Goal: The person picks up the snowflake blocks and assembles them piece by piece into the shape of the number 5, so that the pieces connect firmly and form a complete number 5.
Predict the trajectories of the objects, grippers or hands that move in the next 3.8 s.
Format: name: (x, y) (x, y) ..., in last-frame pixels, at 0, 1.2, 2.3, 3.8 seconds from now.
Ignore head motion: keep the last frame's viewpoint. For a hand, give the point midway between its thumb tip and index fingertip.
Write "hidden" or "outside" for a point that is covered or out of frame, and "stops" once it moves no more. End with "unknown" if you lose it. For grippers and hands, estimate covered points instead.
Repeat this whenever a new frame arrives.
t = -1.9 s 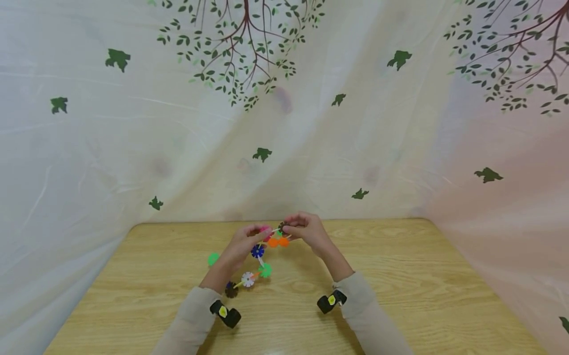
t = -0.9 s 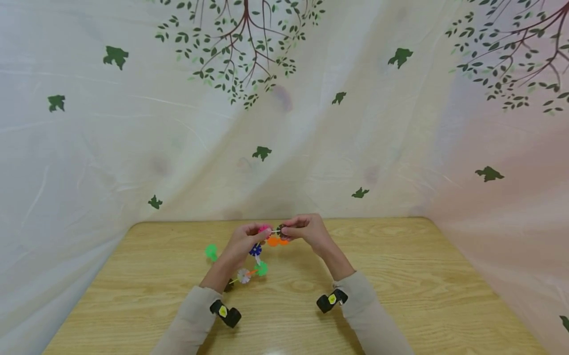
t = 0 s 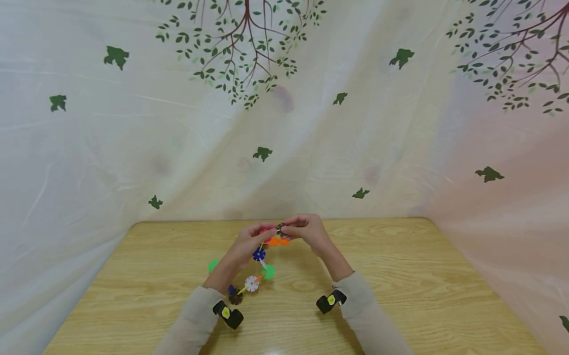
brown snowflake block: (281, 230) (268, 221) (263, 223) (265, 225)
orange snowflake block: (284, 242) (284, 242) (285, 243) (275, 224)
left hand: (277, 228) (264, 221) stops
right hand: (283, 226) (288, 237) (287, 245) (277, 223)

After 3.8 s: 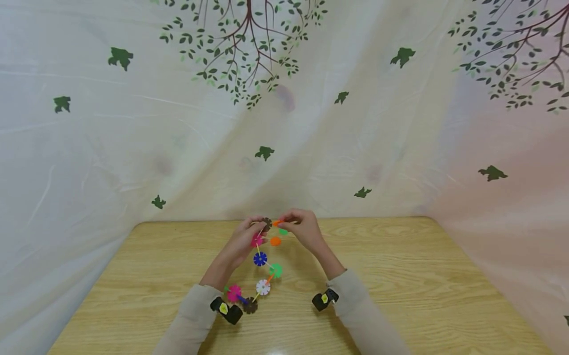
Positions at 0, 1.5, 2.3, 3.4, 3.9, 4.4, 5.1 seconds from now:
orange snowflake block: (277, 223) (276, 224) (266, 221) (267, 220) (268, 220) stops
orange snowflake block: (276, 241) (276, 241) (276, 241) (278, 238) (281, 216) (280, 220) (278, 223)
right hand: (279, 222) (277, 226) (279, 234) (278, 236) (282, 214) (281, 218) (281, 220)

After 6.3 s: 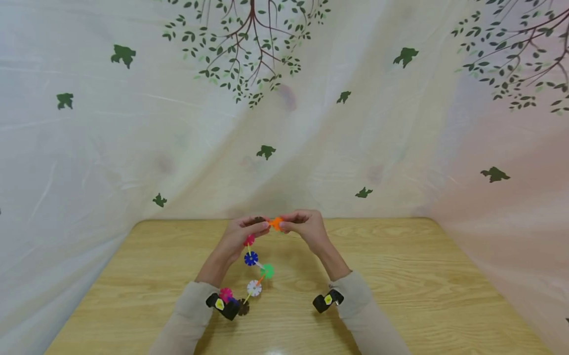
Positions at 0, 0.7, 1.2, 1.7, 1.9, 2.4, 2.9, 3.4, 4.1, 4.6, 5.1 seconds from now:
multicolored snowflake block chain: (252, 258) (252, 258) (263, 267) (259, 266) (259, 265) (258, 266) (259, 265) (264, 266) (265, 268) (267, 271) (267, 274)
brown snowflake block: (259, 221) (260, 221) hidden hidden hidden hidden hidden hidden hidden hidden (255, 241)
right hand: (281, 221) (280, 221) (284, 220) (286, 222) (290, 227) (286, 231) (289, 241) (287, 231) (279, 224) stops

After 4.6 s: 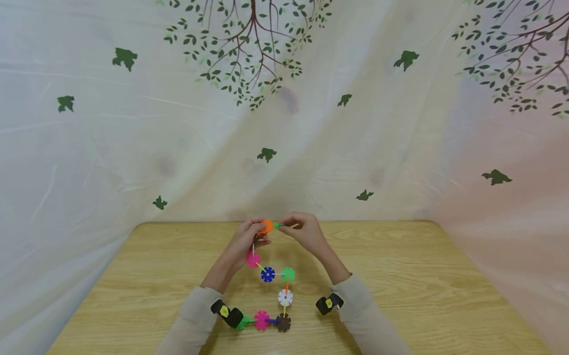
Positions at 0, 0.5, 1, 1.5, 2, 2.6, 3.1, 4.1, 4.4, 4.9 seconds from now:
green snowflake block: hidden hidden hidden hidden (310, 228) (309, 225) (308, 229) (293, 221) (288, 225) (286, 227)
right hand: (279, 226) (278, 228) (277, 229) (275, 228) (297, 221) (310, 226) (310, 229) (293, 219) (289, 223) (287, 226)

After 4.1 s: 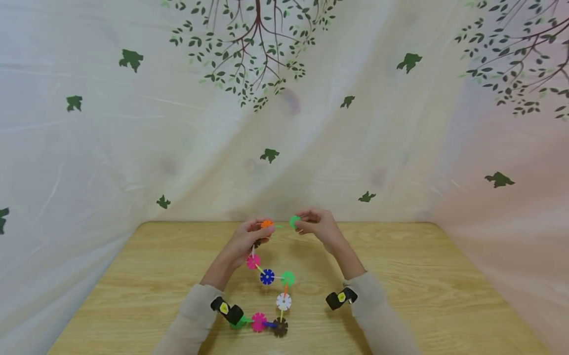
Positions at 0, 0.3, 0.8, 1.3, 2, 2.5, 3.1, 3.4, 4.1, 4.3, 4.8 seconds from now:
green snowflake block: (295, 222) (290, 226) stops
left hand: (274, 226) (273, 225) (273, 226) (274, 228) (276, 229) (277, 229) (277, 229) (277, 229) (270, 228) (259, 230) (250, 263)

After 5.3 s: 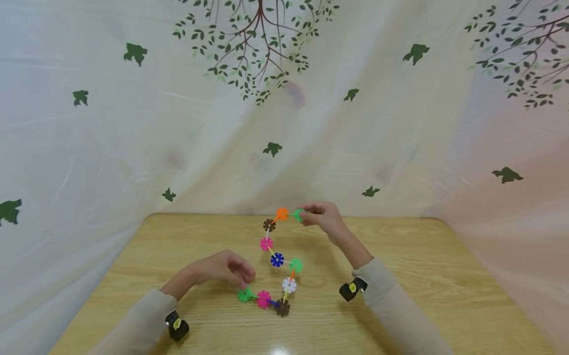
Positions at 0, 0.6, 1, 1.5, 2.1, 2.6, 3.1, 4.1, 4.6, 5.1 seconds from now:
multicolored snowflake block chain: (277, 259) (278, 260) (281, 260) (283, 257) (286, 258) stops
brown snowflake block: (269, 226) (275, 226) (288, 227) (303, 231) (312, 242) (317, 249) (318, 253) (319, 259) stops
orange snowflake block: (276, 220) (282, 221) (296, 224) (311, 232) (319, 246) (323, 254) (323, 258) (323, 265) stops
orange snowflake block: (283, 214) (289, 216) (304, 222) (320, 234) (326, 250) (329, 259) (329, 264) (328, 272) stops
green snowflake block: (291, 215) (297, 217) (311, 226) (325, 240) (331, 257) (331, 267) (328, 273) (325, 281) stops
green snowflake block: (299, 215) (304, 218) (319, 229) (331, 246) (334, 265) (332, 276) (328, 281) (323, 289) stops
left hand: (251, 282) (246, 285) (246, 267) (247, 246) (256, 237) (264, 233) (266, 232) (265, 232) (251, 240) (250, 252)
right hand: (300, 211) (306, 214) (318, 228) (331, 248) (335, 268) (334, 281) (331, 286) (331, 276) (329, 255) (321, 256)

